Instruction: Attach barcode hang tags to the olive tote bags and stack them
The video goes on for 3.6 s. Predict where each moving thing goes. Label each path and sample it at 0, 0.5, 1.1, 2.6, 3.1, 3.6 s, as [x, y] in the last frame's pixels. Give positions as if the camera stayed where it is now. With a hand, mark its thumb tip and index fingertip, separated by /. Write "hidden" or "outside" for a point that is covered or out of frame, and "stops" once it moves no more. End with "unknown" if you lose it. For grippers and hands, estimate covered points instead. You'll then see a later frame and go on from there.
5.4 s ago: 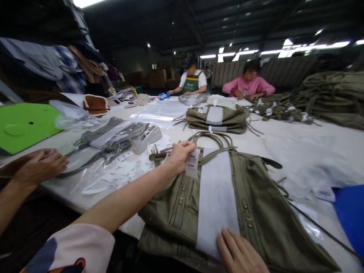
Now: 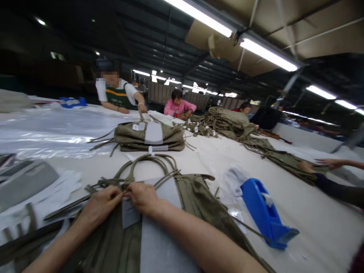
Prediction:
left hand: [127, 192]/[123, 198] [123, 189]/[125, 190] [130, 195]/[133, 196] [126, 194]/[129, 195] [123, 198]/[126, 199] [124, 201]/[126, 203]
right hand: [128, 192]/[129, 191] [133, 187]/[136, 187] [129, 190]/[133, 188] [130, 191]/[133, 190] [130, 194]/[130, 197] [131, 197]/[130, 201]

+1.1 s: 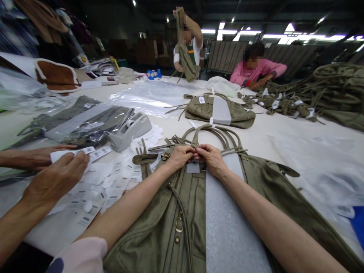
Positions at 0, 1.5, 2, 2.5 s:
right hand: [196, 149]/[197, 149] [195, 150]/[196, 151] [194, 154]/[193, 155] [193, 156]/[192, 158]

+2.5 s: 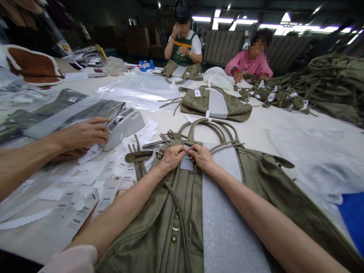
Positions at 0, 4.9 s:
grey barcode hang tag: [187, 162] [178, 170]
left hand: [185, 152]/[186, 155] [263, 192]/[257, 178]

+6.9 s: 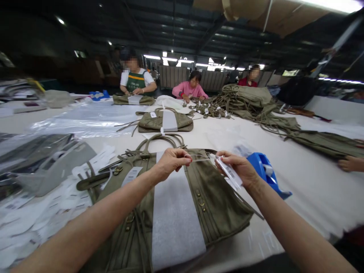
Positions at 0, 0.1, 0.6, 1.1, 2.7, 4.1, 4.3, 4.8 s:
white barcode hang tag in clear sleeve: [230, 174] [218, 177] [187, 184] [169, 179] [167, 177] [163, 178] [164, 179] [159, 172]
left hand: [192, 161]/[191, 161] [177, 161]/[176, 162] [154, 171]/[154, 173] [140, 167]/[141, 167] [143, 160]/[144, 155] [145, 158]/[146, 156] [145, 157]/[146, 155] [137, 152]/[141, 151]
right hand: [223, 161]/[217, 156] [207, 166]/[203, 160] [154, 172]/[153, 165] [142, 167]/[144, 169] [150, 157]/[150, 161] [145, 157]/[144, 160] [146, 158]/[144, 161] [148, 154]/[146, 153]

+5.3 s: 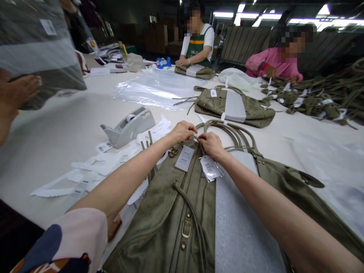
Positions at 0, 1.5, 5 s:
olive tote bag with white wrap band: [230, 212] [230, 212] [207, 200]
white barcode hang tag in clear sleeve: [210, 168] [194, 149] [184, 178]
left hand: [193, 135]/[197, 134] [203, 168]/[203, 160] [133, 233]/[132, 230]
right hand: [199, 139]/[197, 139] [199, 155]/[202, 153] outside

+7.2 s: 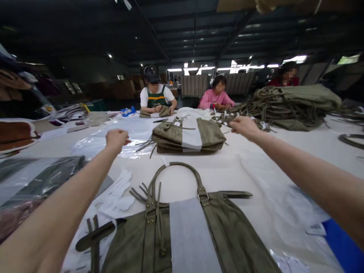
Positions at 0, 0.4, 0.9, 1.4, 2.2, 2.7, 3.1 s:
olive tote bag with white wrap band: [191, 239] outside outside outside outside stops
left hand: [134, 141]/[133, 142] outside outside [192, 232]/[188, 229] outside/[170, 245] [80, 243]/[85, 234] outside/[58, 272]
right hand: [228, 134]/[228, 138] [260, 268]/[264, 260] outside outside/[210, 270] outside/[164, 250] stops

